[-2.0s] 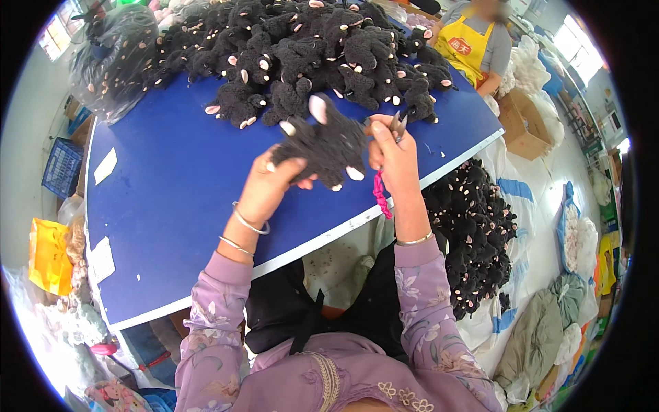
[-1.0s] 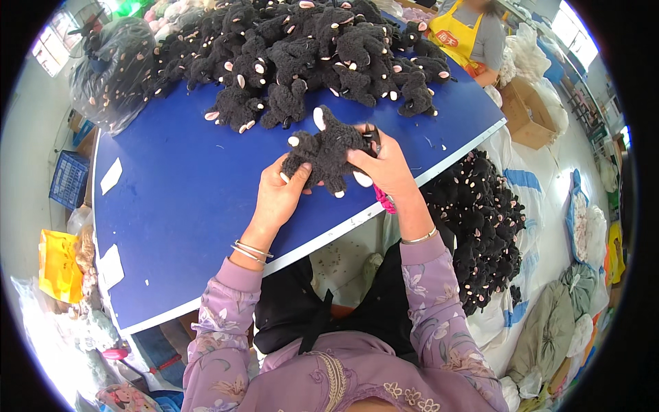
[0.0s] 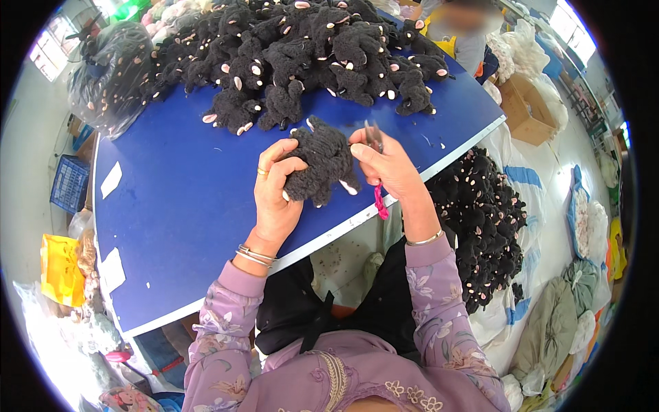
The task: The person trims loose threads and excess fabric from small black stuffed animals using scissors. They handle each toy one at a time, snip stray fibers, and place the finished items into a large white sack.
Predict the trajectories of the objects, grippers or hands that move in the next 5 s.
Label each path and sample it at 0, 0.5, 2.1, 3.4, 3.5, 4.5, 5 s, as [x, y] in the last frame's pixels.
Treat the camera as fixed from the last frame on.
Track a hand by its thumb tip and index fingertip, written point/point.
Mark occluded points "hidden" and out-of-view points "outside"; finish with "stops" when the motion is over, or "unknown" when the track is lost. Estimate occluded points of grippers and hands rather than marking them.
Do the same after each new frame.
thread snips with pink cord: [373, 139] [473, 129] [365, 155] [370, 137] [369, 136] [463, 232] hidden
black stuffed animal: [321, 161] [508, 79] hidden hidden hidden hidden hidden
black stuffed animal: [281, 105] [281, 105] [328, 166] [314, 153] [312, 151] [456, 216] [520, 247]
left hand: [308, 173]/[302, 166] [278, 147]/[262, 126] [303, 137]/[318, 150] [288, 132]/[305, 129] [283, 131]/[301, 128] [296, 143]/[302, 154] [308, 158]/[309, 173]
right hand: [355, 145]/[353, 144] [496, 119]/[461, 98] [342, 154]/[346, 160] [357, 135]/[354, 163] [355, 136]/[349, 157] [458, 221]/[453, 221] [515, 263]/[509, 265]

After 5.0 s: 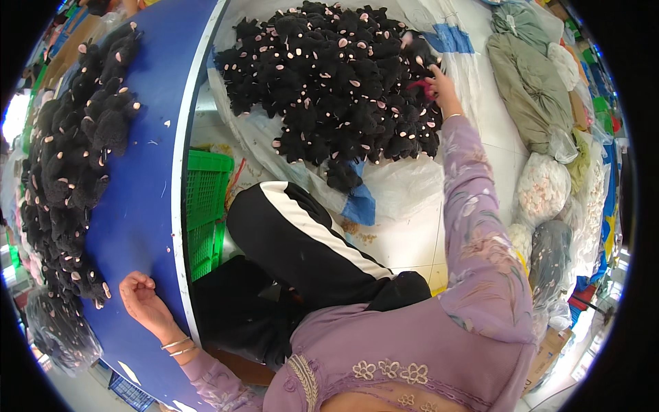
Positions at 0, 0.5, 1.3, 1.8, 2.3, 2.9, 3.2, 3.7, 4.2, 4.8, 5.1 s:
thread snips with pink cord: hidden hidden hidden hidden hidden hidden hidden [568, 128] [545, 132] [545, 154] [556, 147]
large white sack with blue stripe: [355, 170] [355, 170] [355, 170] [376, 177] [377, 176] [380, 180] [402, 177] [455, 129] [448, 133] [426, 149] [421, 144]
heap of black stuffed animals: [335, 88] [335, 88] [335, 88] [335, 88] [335, 88] [335, 88] [344, 87] [360, 76] [357, 94] [357, 83] [358, 85]
left hand: [124, 285]/[138, 285] [129, 275]/[143, 279] [139, 264]/[149, 266] [135, 259]/[144, 260] [260, 215]/[261, 209] [321, 134]/[302, 114] [342, 118]/[322, 98] [460, 93]/[453, 75] [342, 89]/[329, 68] [365, 55]/[359, 44] [326, 115]/[307, 102]
right hand: [431, 68]/[427, 75] [320, 121]/[316, 126] [377, 74]/[373, 71] [433, 146]/[432, 144] [475, 149]/[480, 152] [465, 122]/[476, 127] [502, 127]/[503, 133] [569, 122]/[573, 118] [551, 114]/[549, 119] [551, 144]/[548, 145] [548, 138]/[546, 140]

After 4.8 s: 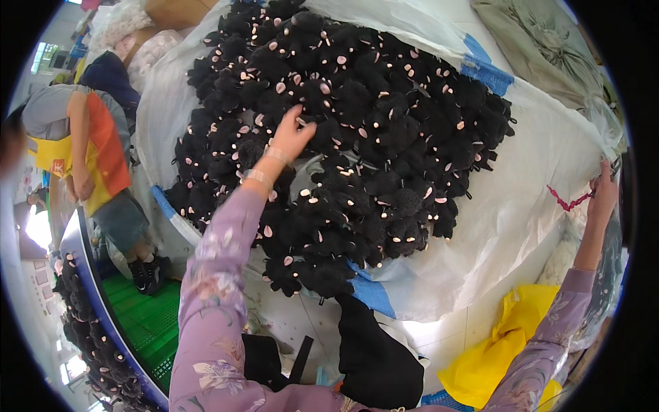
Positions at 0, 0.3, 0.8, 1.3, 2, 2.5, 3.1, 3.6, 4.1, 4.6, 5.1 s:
thread snips with pink cord: [597, 183] [614, 186] hidden hidden hidden hidden hidden hidden hidden [259, 216] hidden
large white sack with blue stripe: [432, 242] [419, 258] [321, 195] [327, 229] [326, 279] [316, 287] [302, 287] [286, 224] [281, 248] [268, 262] [280, 259]
heap of black stuffed animals: [335, 139] [336, 144] [335, 150] [322, 172] [289, 190] [295, 193] [269, 194] [274, 158] [246, 184] stops
left hand: [315, 126]/[303, 109] [299, 227]/[274, 215] [395, 268]/[392, 247] [326, 301]/[313, 280] [285, 322]/[282, 316] [231, 278]/[223, 271] [170, 258]/[177, 252] [117, 291]/[117, 282] [128, 290]/[128, 280] [137, 296]/[134, 291] [264, 309]/[259, 304]
right hand: [605, 167]/[601, 165] [604, 172]/[601, 169] [433, 229]/[438, 210] [386, 292]/[379, 275] [419, 364]/[434, 351] [412, 331]/[421, 324] [297, 234]/[311, 198] [217, 238]/[210, 215] [264, 221]/[273, 193] [260, 230]/[257, 207] [355, 307]/[357, 291]

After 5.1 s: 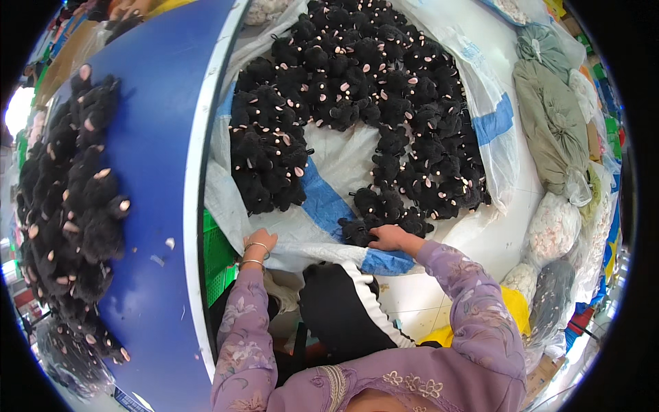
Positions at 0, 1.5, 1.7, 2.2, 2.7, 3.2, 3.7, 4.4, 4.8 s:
thread snips with pink cord: hidden [140, 283] [154, 292] [105, 241] [121, 204] [113, 231] [114, 199] [141, 333] [175, 350]
large white sack with blue stripe: [335, 175] [466, 170] stops
bunch of black stuffed animals: [70, 237] [70, 237] [70, 237] [106, 287] [160, 301] [180, 288] [165, 318] [135, 361] [143, 376]
left hand: [277, 233]/[267, 229] [117, 371]/[111, 362] [61, 332]/[58, 331] [85, 282]/[83, 274] [101, 327]/[87, 318] [75, 307]/[75, 299] [91, 337]/[85, 326] [169, 374]/[144, 373] [189, 379]/[176, 376]
right hand: [371, 248]/[371, 236] [136, 289]/[143, 280] [150, 292]/[153, 291] [104, 245]/[117, 249] [118, 214]/[123, 207] [115, 239]/[123, 236] [108, 212]/[116, 204] [138, 342]/[135, 321] [168, 358]/[168, 339]

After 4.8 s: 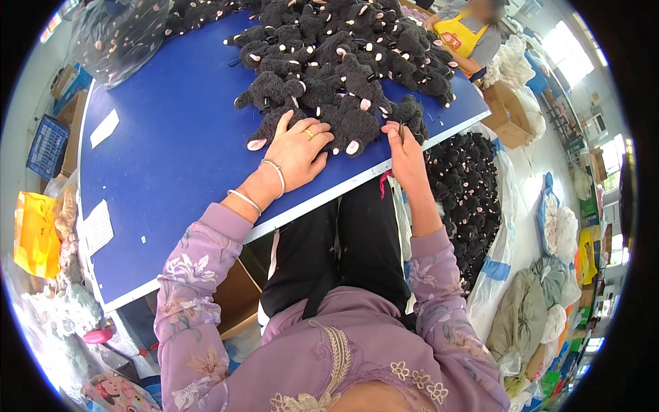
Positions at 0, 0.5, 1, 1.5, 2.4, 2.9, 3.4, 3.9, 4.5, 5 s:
thread snips with pink cord: [402, 132] [457, 151] [405, 144] [382, 133] [383, 155] [398, 155] hidden hidden [378, 127] [367, 138]
black stuffed animal: [408, 117] [416, 134] [345, 160] [331, 154] [327, 142] [325, 144] [470, 129] hidden hidden hidden
black stuffed animal: [352, 128] [352, 128] [352, 128] [352, 128] [352, 128] [352, 128] [352, 128] [343, 120] [330, 138] [319, 140]
bunch of black stuffed animals: [314, 98] [302, 76] stops
left hand: [320, 152]/[327, 136] [333, 163]/[338, 134] [357, 189]/[355, 154] [339, 167]/[341, 144] [326, 146]/[331, 137] [326, 150]/[330, 137] [329, 162]/[327, 138] [313, 155]/[318, 146] [323, 160]/[320, 124] [312, 147]/[317, 137]
right hand: [398, 127]/[389, 127] [469, 123]/[449, 121] [404, 113]/[372, 119] [370, 130]/[361, 133] [365, 153]/[361, 151] [392, 143]/[373, 146] [468, 150]/[466, 147] [350, 127]/[373, 112] [348, 145]/[349, 130] [354, 141]/[348, 146]

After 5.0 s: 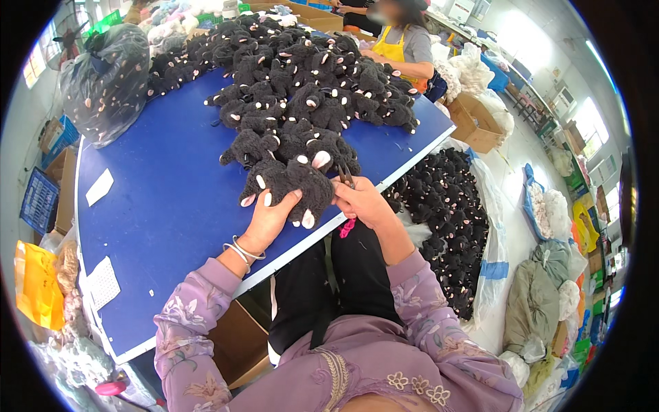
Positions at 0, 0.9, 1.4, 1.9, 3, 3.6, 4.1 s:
thread snips with pink cord: [345, 179] [377, 168] [347, 179] [353, 178] [394, 178] [390, 160] [358, 161]
black stuffed animal: [304, 187] [331, 193] [319, 211] [320, 213] [352, 211] hidden hidden
left hand: [298, 194]/[301, 185] [308, 207]/[317, 189] [320, 220]/[323, 206] [319, 219]/[323, 205] [302, 211]/[320, 222] [324, 233]/[331, 234] [222, 284]/[229, 279]
right hand: [335, 184]/[330, 189] [359, 167]/[354, 170] [333, 190]/[325, 184] [338, 189]/[330, 188] [387, 181]/[378, 178] [377, 156]/[367, 164] [345, 162]/[346, 169]

